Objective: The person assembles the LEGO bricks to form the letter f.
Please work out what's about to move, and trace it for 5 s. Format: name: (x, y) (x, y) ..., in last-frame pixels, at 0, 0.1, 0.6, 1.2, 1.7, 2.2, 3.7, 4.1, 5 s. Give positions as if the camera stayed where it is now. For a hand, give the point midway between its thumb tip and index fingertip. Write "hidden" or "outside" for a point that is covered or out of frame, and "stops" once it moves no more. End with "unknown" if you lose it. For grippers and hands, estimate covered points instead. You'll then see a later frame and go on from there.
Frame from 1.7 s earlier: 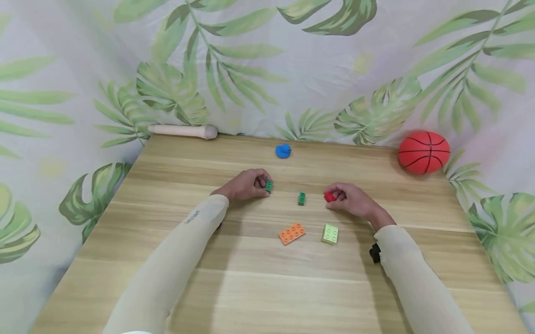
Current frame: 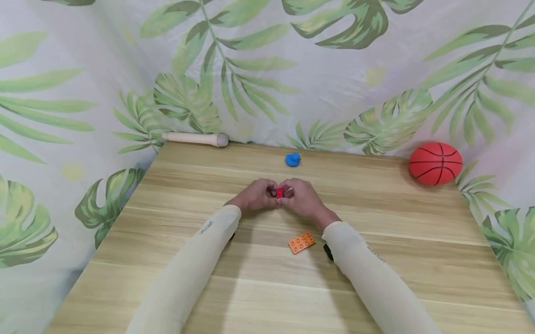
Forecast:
right hand: (268, 195) (268, 196) (270, 198) (270, 199) (271, 199) (279, 194) (293, 242) stops

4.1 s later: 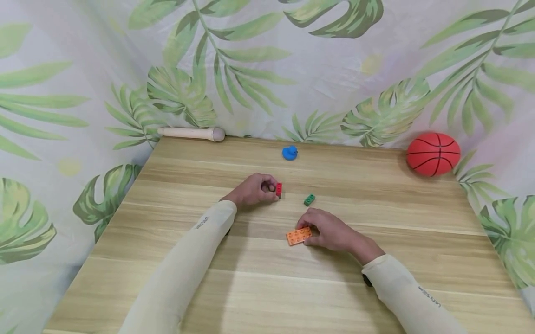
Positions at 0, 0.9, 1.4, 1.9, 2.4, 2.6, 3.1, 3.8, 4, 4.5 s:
flat orange brick: (299, 236) (300, 236) (299, 236) (299, 236) (297, 223) (295, 204) (282, 186) stops
right hand: (290, 235) (290, 235) (290, 235) (289, 234) (288, 222) (284, 204) (271, 187) stops

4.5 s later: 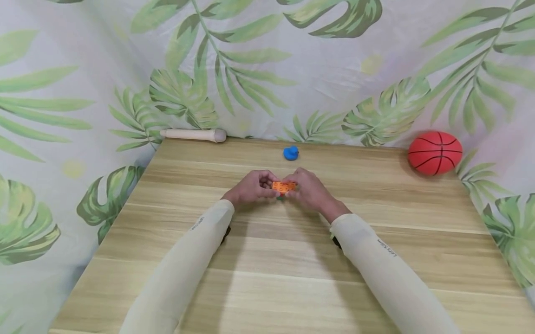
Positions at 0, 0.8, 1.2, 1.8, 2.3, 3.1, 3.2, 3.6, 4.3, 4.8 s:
small dark green brick: (310, 199) (310, 199) (312, 198) (312, 198) (312, 190) (279, 183) stops
right hand: (274, 188) (303, 191) (302, 199) (300, 201) (300, 194) (268, 185) stops

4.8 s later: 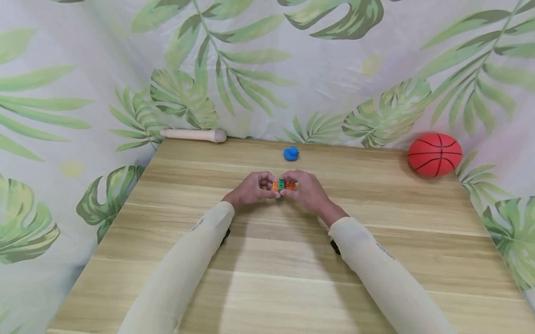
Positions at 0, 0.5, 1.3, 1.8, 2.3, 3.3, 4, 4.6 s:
light green brick: (338, 233) (338, 233) (334, 229) (333, 229) (331, 227) (296, 179) (287, 182) (287, 182)
right hand: (271, 185) (299, 195) (322, 230) (321, 230) (320, 227) (283, 177) (274, 182) (276, 183)

